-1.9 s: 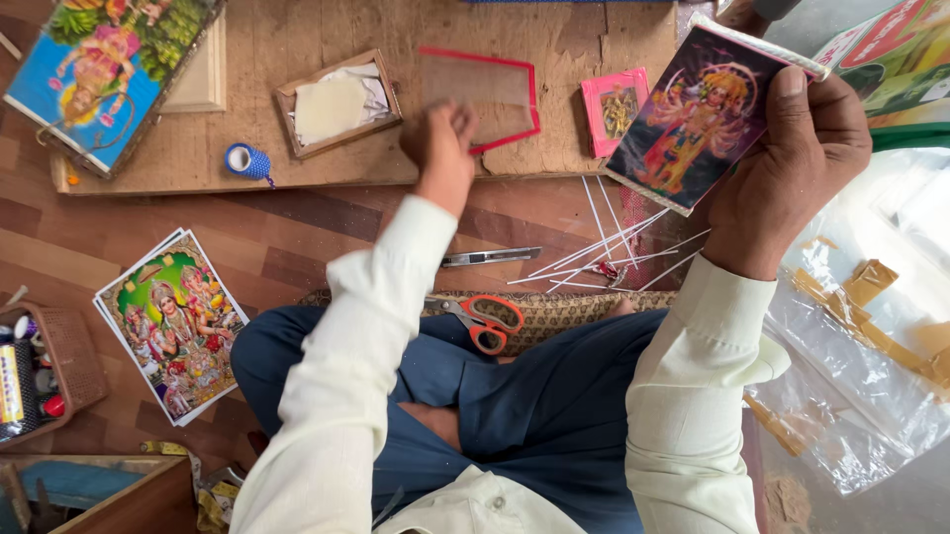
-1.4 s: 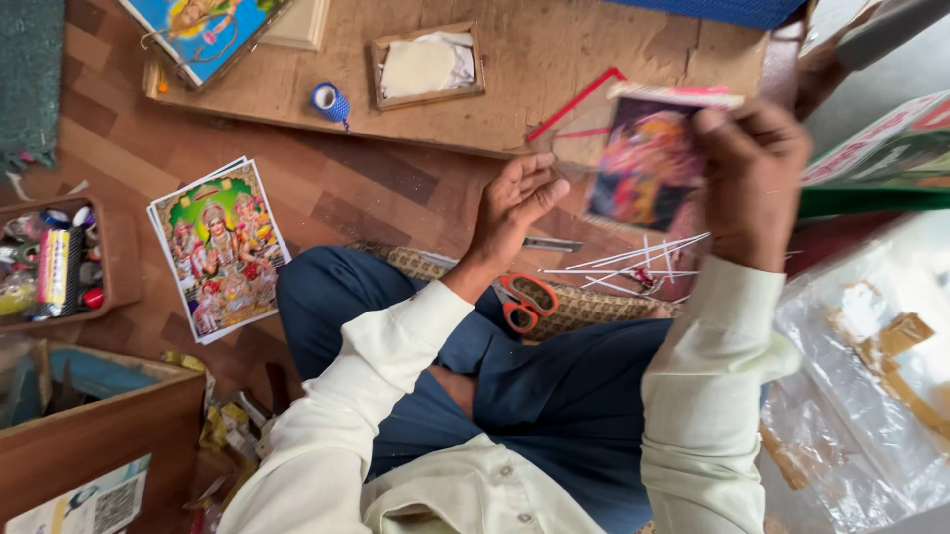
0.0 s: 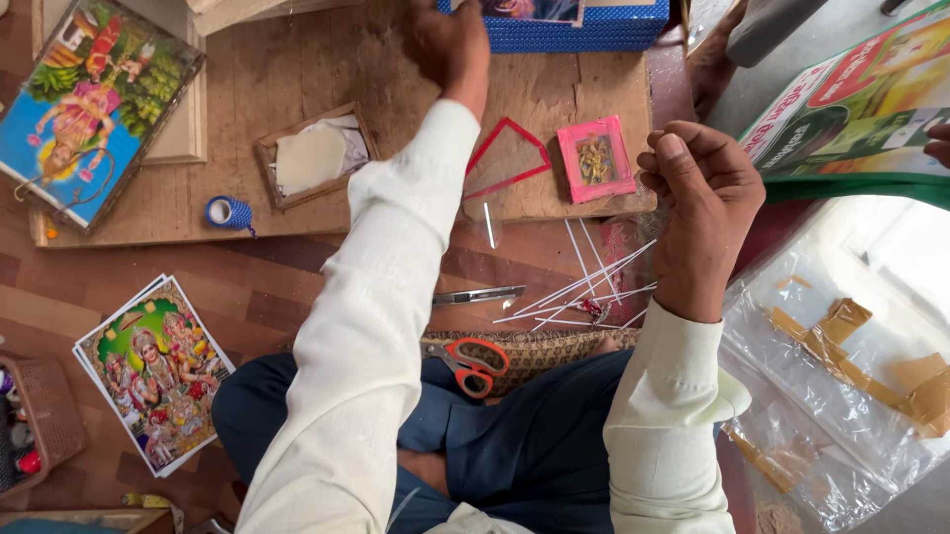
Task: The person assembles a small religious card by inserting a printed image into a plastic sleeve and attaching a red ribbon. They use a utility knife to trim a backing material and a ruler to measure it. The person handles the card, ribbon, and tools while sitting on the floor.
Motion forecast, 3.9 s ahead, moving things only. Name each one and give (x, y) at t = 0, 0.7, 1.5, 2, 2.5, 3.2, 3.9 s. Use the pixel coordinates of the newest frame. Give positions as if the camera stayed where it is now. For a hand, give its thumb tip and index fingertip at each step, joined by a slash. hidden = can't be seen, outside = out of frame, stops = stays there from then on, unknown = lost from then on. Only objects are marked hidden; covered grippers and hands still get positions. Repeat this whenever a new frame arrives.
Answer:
clear glass pane: hidden hidden hidden hidden hidden (366, 321) (716, 181)
left hand: outside (467, 461)/(458, 415) outside outside outside (295, 355)/(300, 336) (496, 208)/(492, 212)
right hand: (673, 139)/(674, 130) (472, 232)/(467, 224) (465, 299)/(471, 283) (462, 297)/(462, 291) (406, 351)/(408, 332) (394, 356)/(379, 340) (778, 204)/(770, 193)

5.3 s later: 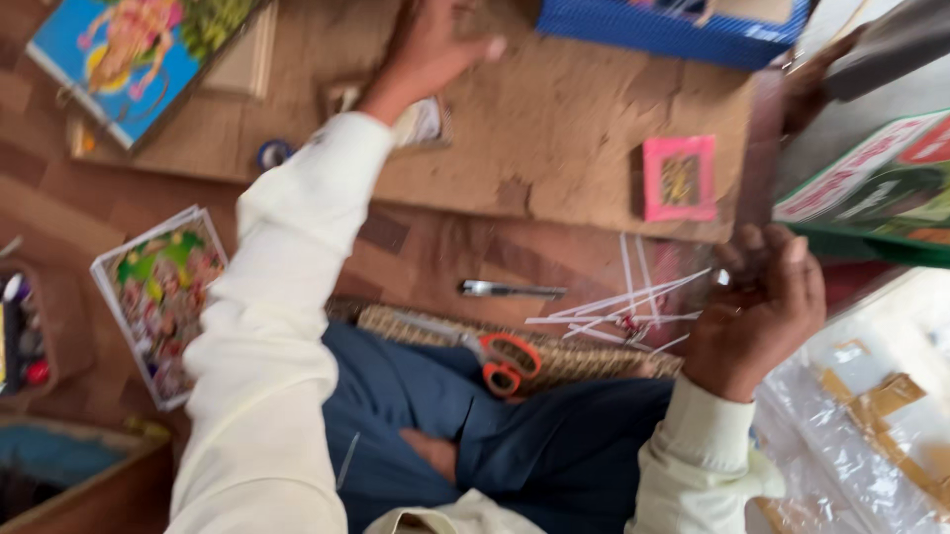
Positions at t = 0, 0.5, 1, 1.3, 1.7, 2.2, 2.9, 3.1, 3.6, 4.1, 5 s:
clear glass pane: (727, 200) (618, 183) (486, 170) (483, 175) (483, 173) (481, 174) (465, 174) (462, 174) (466, 167) (464, 168) (452, 172)
small wooden frame with paper backing: (393, 114) (475, 168) (469, 169) (472, 169) (472, 170) (469, 170) (454, 172) (453, 172) (455, 169) (452, 169) (441, 176)
right hand: (800, 244)/(775, 234) (678, 216)/(666, 195) (554, 187)/(554, 193) (557, 200)/(552, 210) (548, 197)/(545, 204) (546, 194)/(542, 198) (472, 221)/(483, 199) (462, 215)/(464, 181) (473, 203)/(464, 179) stops

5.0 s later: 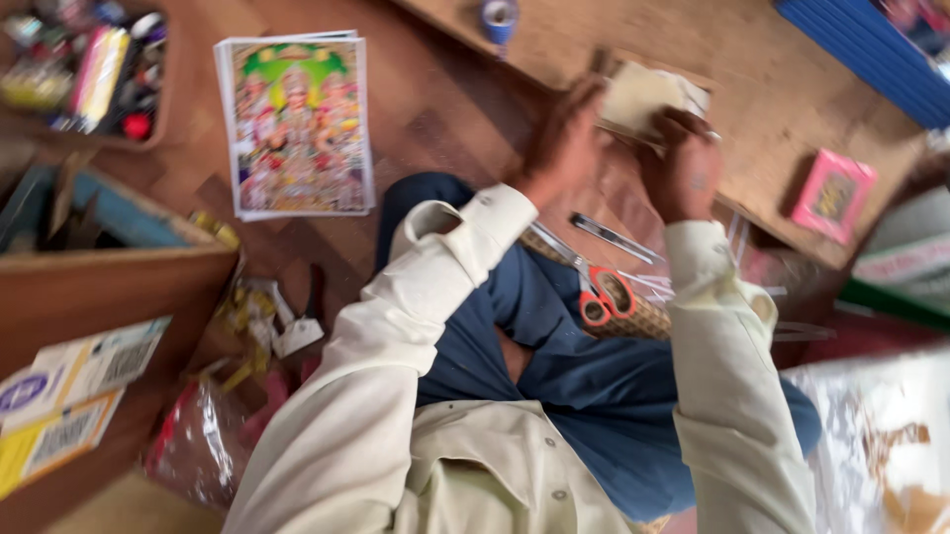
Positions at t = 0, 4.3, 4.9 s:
long dark brown ruler: hidden (373, 70) (683, 113)
left hand: (613, 129)/(621, 81) (28, 177)/outside unknown
right hand: (643, 145)/(655, 119) (359, 131)/(368, 104) (624, 192)/(665, 181)

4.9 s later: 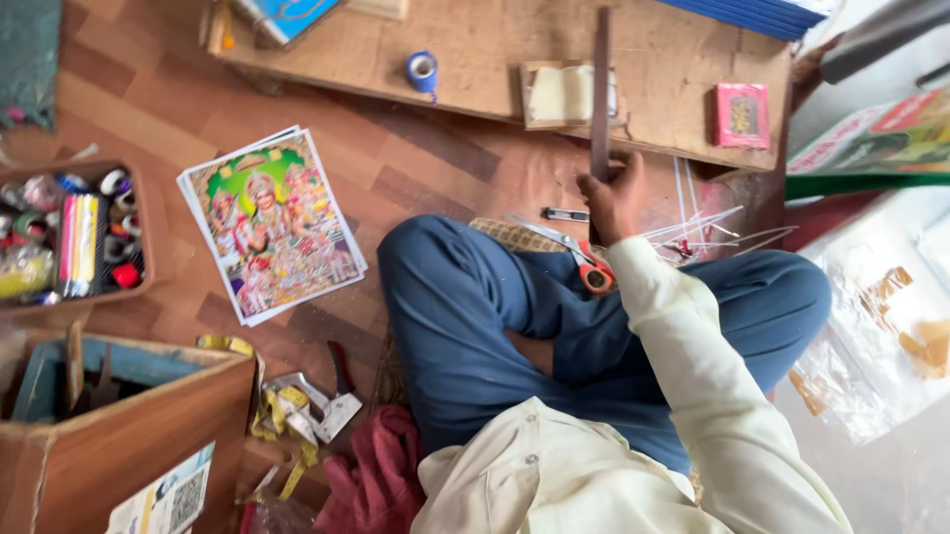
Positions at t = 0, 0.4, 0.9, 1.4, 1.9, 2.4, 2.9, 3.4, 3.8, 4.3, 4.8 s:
long dark brown ruler: (601, 92) (625, 96) (610, 112) (615, 108) (618, 108) (610, 132) stops
green-handled glass cutter: hidden hidden (676, 159) (606, 155) (611, 151) (744, 151) (699, 155) (672, 137) (655, 123) (656, 101) (658, 79)
right hand: (581, 172)/(609, 151) (591, 170)/(636, 133) (676, 178)/(678, 150) (615, 167)/(626, 143) (621, 167)/(629, 144) (715, 133)/(693, 157) (687, 143)/(676, 133) (661, 123)/(665, 109) (644, 113)/(649, 99) unknown

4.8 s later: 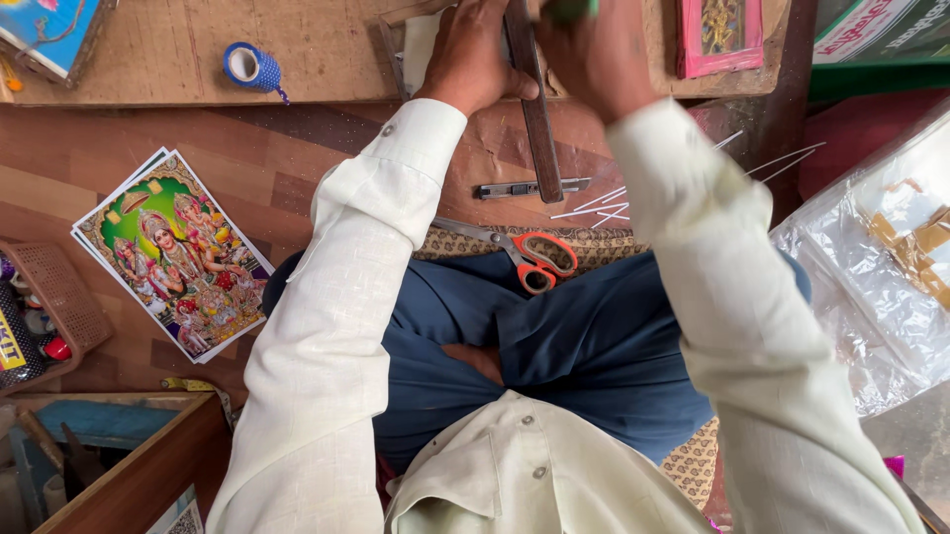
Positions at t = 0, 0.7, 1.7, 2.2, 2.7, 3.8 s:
clear glass pane: hidden hidden (467, 44) (444, 41) (430, 25) hidden
small wooden frame with paper backing: (456, 50) (456, 50) (459, 47) (440, 41) (418, 29) (412, 42)
long dark brown ruler: (533, 89) (530, 77) outside outside outside (466, 54)
green-handled glass cutter: (570, 7) (636, 21) (611, 31) (482, 133) (608, 30) (482, 134)
left hand: (530, 96)/outside (528, 96)/outside (425, 76)/(375, 57) outside outside (472, 80)/outside
right hand: (537, 44)/(547, 50) (596, 41)/(604, 58) (588, 56)/(612, 25) (450, 159)/(468, 134) (580, 71)/(609, 30) (469, 133)/(489, 96)

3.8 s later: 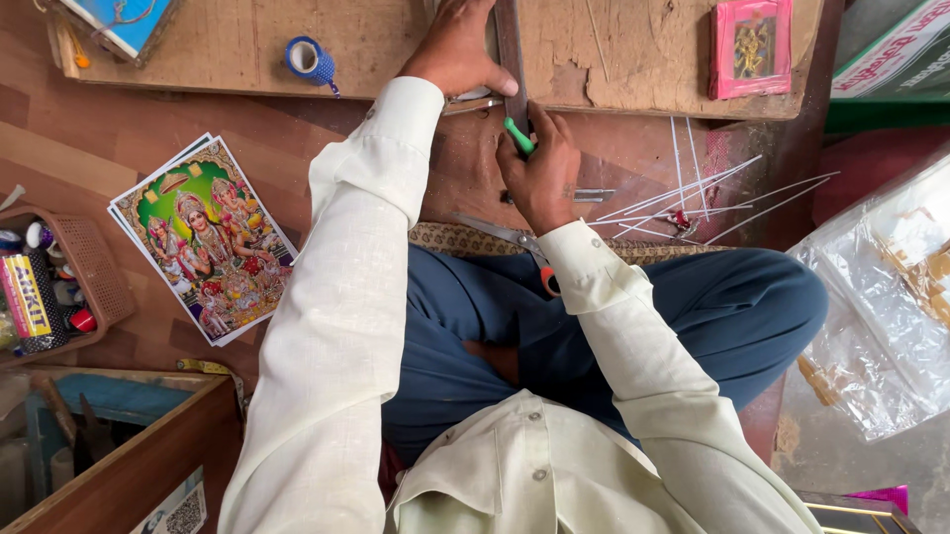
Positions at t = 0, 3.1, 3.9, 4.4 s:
long dark brown ruler: (511, 62) (517, 93) (515, 79) (510, 69)
green-handled glass cutter: (520, 138) (562, 15) outside (586, 58)
left hand: (512, 88)/outside (516, 91)/(509, 17) (517, 93)/outside (517, 89)/outside
right hand: (508, 137)/(529, 104) (536, 40)/(538, 49) (546, 23)/(544, 29) (558, 81)/(591, 47)

